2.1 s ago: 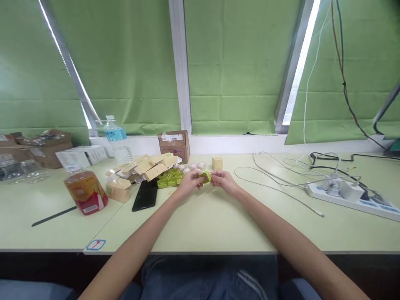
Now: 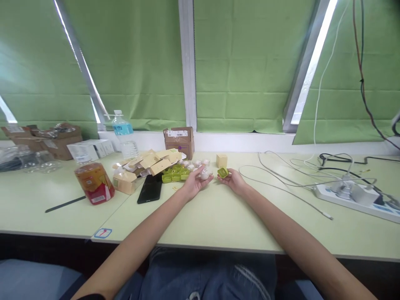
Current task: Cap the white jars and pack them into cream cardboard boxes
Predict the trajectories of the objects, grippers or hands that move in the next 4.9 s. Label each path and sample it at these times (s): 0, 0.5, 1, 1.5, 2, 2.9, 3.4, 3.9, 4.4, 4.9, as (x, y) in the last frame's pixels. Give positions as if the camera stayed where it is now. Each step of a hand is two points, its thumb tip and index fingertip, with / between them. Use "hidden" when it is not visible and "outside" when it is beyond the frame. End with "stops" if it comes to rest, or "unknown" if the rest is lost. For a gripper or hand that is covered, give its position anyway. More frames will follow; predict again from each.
green square plastic cap: (223, 172) (222, 173) (218, 170) (217, 170) (215, 169) (215, 172) (218, 172) (217, 174) (216, 175) (213, 177)
small white jar: (204, 174) (203, 174) (203, 169) (207, 170) (206, 170) (210, 171) stops
left hand: (204, 166)/(205, 168) (216, 175)/(209, 175) (209, 172)/(204, 167) (214, 171)/(210, 168) (210, 167)/(206, 168) (214, 172)/(211, 168) (216, 174)/(214, 169) stops
right hand: (225, 171)/(221, 170) (223, 171)/(222, 169) (221, 166)/(220, 167) (219, 167)/(221, 168) (209, 171)/(212, 165) (209, 180)/(210, 167) (213, 181)/(211, 168) (211, 182)/(210, 170) (213, 178)/(210, 169) (214, 174)/(209, 168)

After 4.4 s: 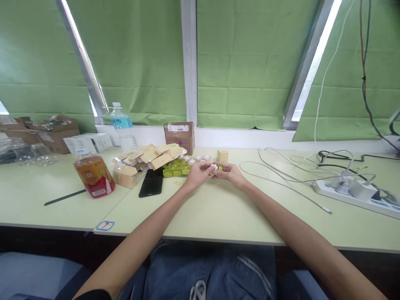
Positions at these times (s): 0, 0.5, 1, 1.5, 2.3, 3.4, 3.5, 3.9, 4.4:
left hand: (217, 167)/(216, 166) (216, 167)/(216, 165) (218, 170)/(217, 165) (216, 176)/(214, 171) (215, 174)/(211, 175) (214, 172)/(215, 163) (215, 172)/(215, 160) (215, 164)/(214, 161) (211, 170)/(216, 167)
right hand: (215, 172)/(212, 164) (216, 168)/(210, 163) (216, 165)/(211, 163) (216, 173)/(209, 170) (216, 173)/(211, 175) (211, 171)/(209, 165) (213, 169)/(210, 165) (213, 167)/(215, 162) (212, 174)/(206, 166)

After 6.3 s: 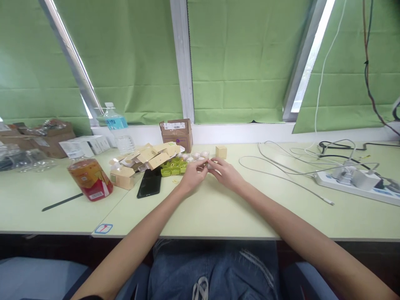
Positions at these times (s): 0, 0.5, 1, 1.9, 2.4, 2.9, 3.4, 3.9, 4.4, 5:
green square plastic cap: hidden (209, 157) (210, 157) (199, 156) (208, 162) (211, 165) (210, 163) (210, 164) stops
small white jar: (212, 161) (214, 158) (214, 159) (205, 157) (209, 167) hidden hidden hidden hidden hidden
left hand: (208, 168)/(213, 162) (208, 160)/(211, 155) (211, 163)/(208, 158) (202, 160)/(195, 152) (210, 164)/(207, 158) (211, 166)/(210, 162) (209, 166)/(208, 161) (210, 166)/(209, 162) (212, 167)/(210, 163) (212, 170)/(208, 161)
right hand: (210, 169)/(204, 162) (211, 161)/(210, 153) (211, 160)/(210, 155) (216, 159)/(216, 159) (210, 174)/(212, 156) (207, 176)/(211, 157) stops

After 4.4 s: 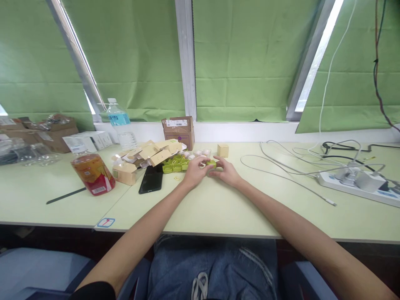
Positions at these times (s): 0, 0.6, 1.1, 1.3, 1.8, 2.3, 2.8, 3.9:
cream cardboard box: (126, 173) (126, 173) (126, 173) (126, 173) (126, 173) (126, 173) (126, 173) (121, 167)
left hand: (213, 165)/(212, 161) (213, 168)/(210, 159) (213, 168)/(210, 160) (212, 164)/(212, 162) (210, 164)/(211, 167) (208, 163)/(209, 166) (210, 161)/(210, 162) (131, 172)/(118, 170)
right hand: (209, 174)/(212, 157) (209, 174)/(212, 157) (209, 173)/(209, 161) (208, 174)/(207, 167) (207, 172)/(206, 169) (207, 173)/(205, 170) (207, 173)/(206, 171) (210, 173)/(209, 163)

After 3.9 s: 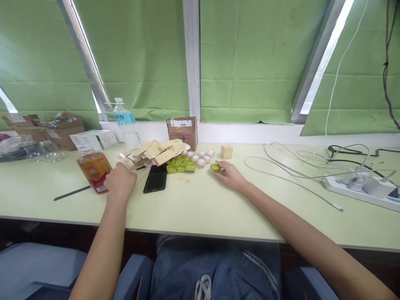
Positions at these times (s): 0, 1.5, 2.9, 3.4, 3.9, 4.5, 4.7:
cream cardboard box: (127, 166) (214, 172) (209, 166) (209, 165) (207, 162) (213, 166) (212, 165)
left hand: (135, 171)/(123, 169) (201, 176)/(217, 170) (211, 172)/(208, 161) (212, 174)/(209, 161) (211, 170)/(203, 161) (208, 173)/(208, 153) (206, 177)/(205, 151)
right hand: (213, 174)/(212, 164) (221, 172)/(210, 156) (216, 168)/(216, 148) (216, 169)/(217, 148) (215, 172)/(218, 146) (216, 168)/(218, 145) (217, 168)/(217, 146)

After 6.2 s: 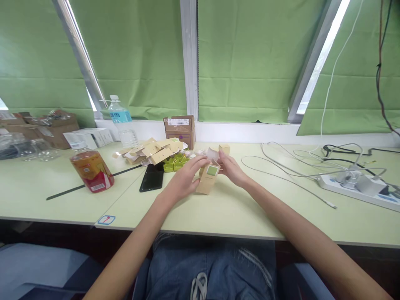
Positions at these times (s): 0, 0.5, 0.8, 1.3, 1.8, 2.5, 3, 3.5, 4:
green square plastic cap: hidden hidden hidden hidden (217, 159) (205, 166) (205, 166) (206, 165) (207, 163)
clear plastic cover: hidden hidden hidden hidden (215, 163) (202, 172) (201, 171) (203, 171) hidden
cream cardboard box: (208, 178) (206, 179) (207, 182) (208, 168) (202, 178) (202, 181) (202, 182) (205, 183) (206, 180)
left hand: (200, 179)/(210, 163) (201, 180)/(204, 159) (203, 181)/(210, 160) (206, 173)/(202, 165) (204, 170)/(195, 169) (200, 173)/(202, 170) (199, 172)/(198, 167) (201, 172)/(198, 160) (199, 171)/(196, 158)
right hand: (219, 152)/(208, 152) (213, 161)/(204, 157) (212, 162)/(202, 162) (216, 161)/(208, 157) (215, 164)/(217, 153) (206, 171)/(204, 159) (206, 172)/(203, 160) (208, 170)/(203, 159) (205, 169)/(202, 159)

